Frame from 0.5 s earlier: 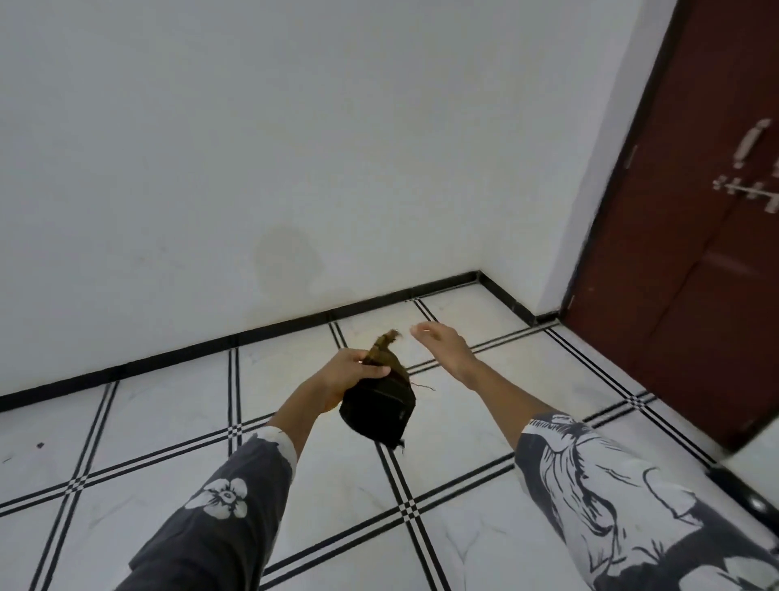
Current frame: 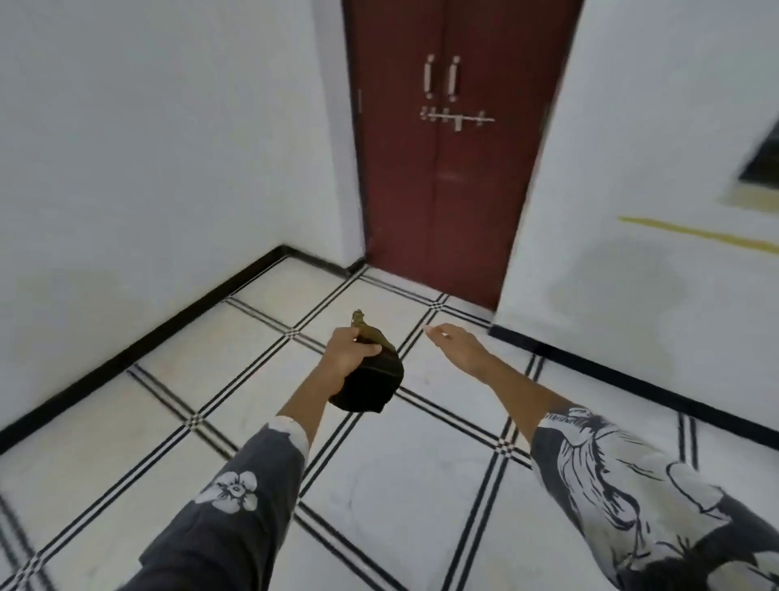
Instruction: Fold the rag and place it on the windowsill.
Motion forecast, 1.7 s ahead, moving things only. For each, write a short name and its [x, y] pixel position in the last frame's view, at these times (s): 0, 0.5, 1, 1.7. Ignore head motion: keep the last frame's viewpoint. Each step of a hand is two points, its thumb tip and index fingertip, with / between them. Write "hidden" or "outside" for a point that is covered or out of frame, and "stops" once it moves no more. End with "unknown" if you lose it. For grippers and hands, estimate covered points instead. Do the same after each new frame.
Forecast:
dark olive rag: [369, 372] [759, 338] outside outside
left hand: [379, 349]/[378, 343] outside/[768, 309] outside outside
right hand: [421, 326]/[428, 335] outside outside outside

